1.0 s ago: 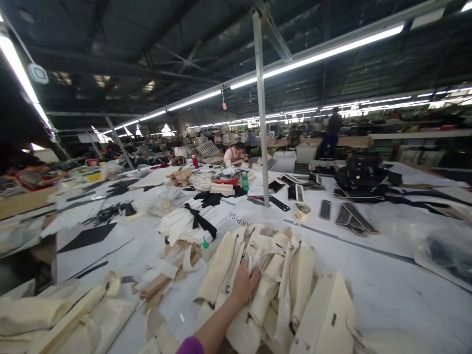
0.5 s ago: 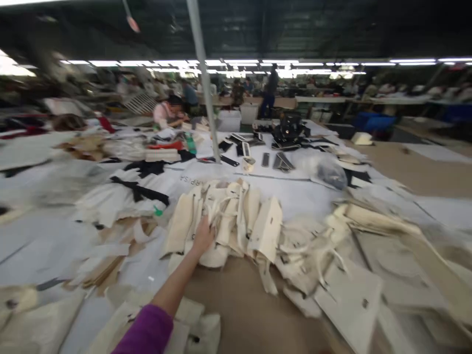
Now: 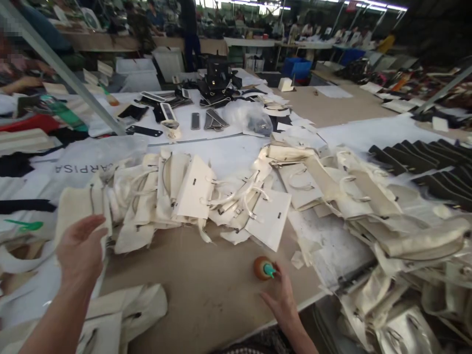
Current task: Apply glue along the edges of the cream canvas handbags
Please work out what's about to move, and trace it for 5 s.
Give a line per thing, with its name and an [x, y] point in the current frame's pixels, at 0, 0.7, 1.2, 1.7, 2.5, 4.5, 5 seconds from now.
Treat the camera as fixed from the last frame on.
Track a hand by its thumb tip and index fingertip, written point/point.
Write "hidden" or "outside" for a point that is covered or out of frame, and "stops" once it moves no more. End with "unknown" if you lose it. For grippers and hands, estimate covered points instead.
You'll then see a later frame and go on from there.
glue bottle with green nozzle: [263, 268] [303, 303] [321, 295] [345, 284] [301, 347] hidden hidden
cream canvas handbag: [264, 216] [264, 216] [271, 220] [267, 243] [252, 264] stops
small cream cloth scrap: [303, 254] [303, 254] [303, 254] [303, 254] [303, 254] [303, 254] [311, 270]
left hand: [111, 224]/[106, 217] [259, 211]/[247, 201] [251, 211]/[249, 205] [246, 235]/[251, 227] outside/[297, 311] unknown
right hand: [264, 290]/[277, 265] [299, 320]/[298, 285] unknown

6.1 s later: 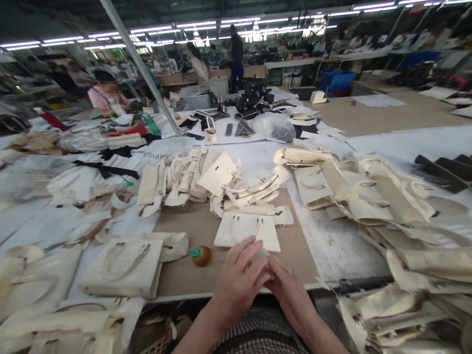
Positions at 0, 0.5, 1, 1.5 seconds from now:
small cream cloth scrap: [263, 260] [271, 272] [260, 272] hidden
left hand: [260, 272]/[267, 264] [265, 272]/[265, 263] [253, 266]/[255, 265] [260, 268]/[261, 277]
right hand: [268, 258]/[259, 258] [281, 264]/[258, 265] [303, 269]/[270, 243] [271, 268]/[255, 257]

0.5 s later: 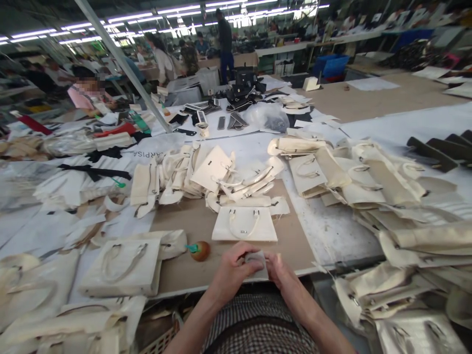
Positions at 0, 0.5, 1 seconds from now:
left hand: [261, 261]/[260, 253] [247, 257]/[250, 256] [256, 259]/[257, 267]
right hand: [275, 253]/[254, 255] [295, 257]/[265, 233] [266, 257]/[251, 248]

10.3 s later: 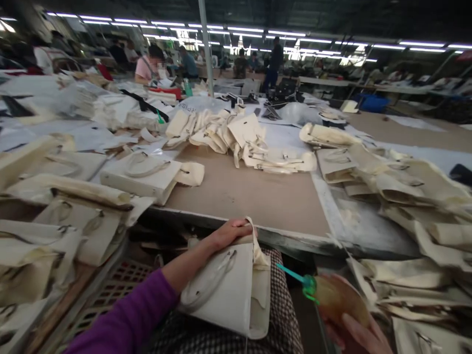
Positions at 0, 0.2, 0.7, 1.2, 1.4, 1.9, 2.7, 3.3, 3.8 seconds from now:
glue bottle with green nozzle: hidden [333, 297] [342, 296] [326, 295] [320, 291] [314, 286] [314, 292] [313, 320] [318, 305]
left hand: [254, 227]/[255, 237] [252, 228]/[252, 237] [250, 231]/[253, 238] [257, 248]/[259, 254] stops

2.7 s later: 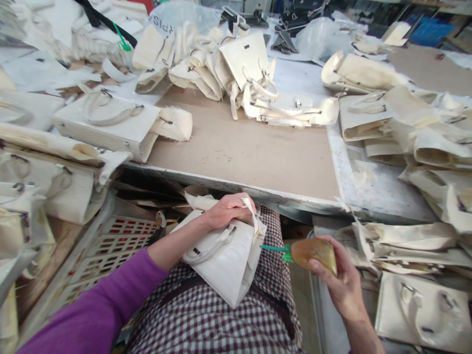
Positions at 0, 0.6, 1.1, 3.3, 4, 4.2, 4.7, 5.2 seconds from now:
glue bottle with green nozzle: [312, 255] [308, 280] [315, 268] hidden [345, 272] [324, 263] [294, 241] [289, 243]
cream canvas handbag: [223, 253] [223, 254] [225, 254] [221, 211] [207, 220] [200, 221] [204, 212] [204, 211]
left hand: [253, 211]/[256, 216] [253, 212]/[256, 216] [253, 212]/[256, 217] [252, 220]/[251, 219] [220, 216]/[228, 221] [220, 239]/[223, 233] [221, 211]/[226, 211] [222, 218]/[227, 218]
right hand: [311, 260]/[318, 241] [308, 286]/[313, 259] [313, 273]/[321, 253] unknown

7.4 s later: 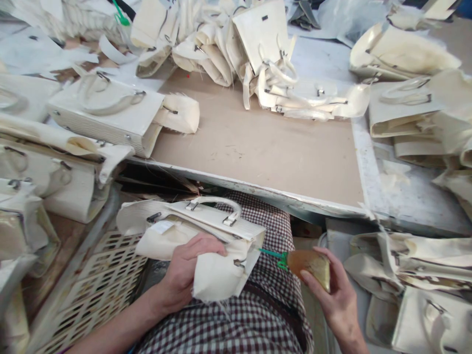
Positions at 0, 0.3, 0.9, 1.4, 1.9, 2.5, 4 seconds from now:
glue bottle with green nozzle: [307, 266] [305, 269] [309, 277] [306, 288] [312, 290] [311, 276] [305, 270]
right hand: [303, 271]/[314, 252] [303, 273]/[313, 255] [308, 274]/[310, 259] [306, 288]/[305, 266] [310, 286]/[312, 267] [309, 272]/[315, 259] [304, 269]/[310, 256]

